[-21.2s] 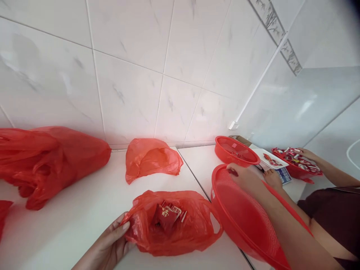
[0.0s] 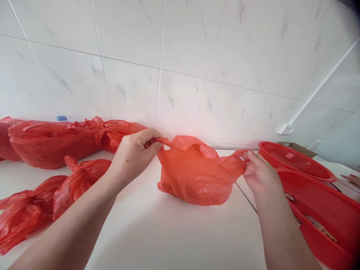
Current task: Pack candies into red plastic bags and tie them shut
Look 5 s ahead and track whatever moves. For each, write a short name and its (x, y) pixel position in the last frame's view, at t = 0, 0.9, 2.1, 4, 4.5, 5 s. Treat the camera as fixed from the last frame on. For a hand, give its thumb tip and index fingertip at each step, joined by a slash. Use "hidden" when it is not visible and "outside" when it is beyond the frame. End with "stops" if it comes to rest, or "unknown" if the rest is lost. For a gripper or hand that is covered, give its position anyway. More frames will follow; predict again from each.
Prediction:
red plastic bag with candies: (197, 177) (189, 186) (192, 194) (80, 208) stops
empty red plastic bag: (192, 146) (192, 146) (192, 146) (194, 152) (204, 168) (209, 191)
right hand: (245, 151)/(247, 154) (191, 161)/(192, 172) (196, 162)/(193, 162) (210, 167)/(213, 163) (237, 180)/(225, 181) (246, 192)/(240, 195)

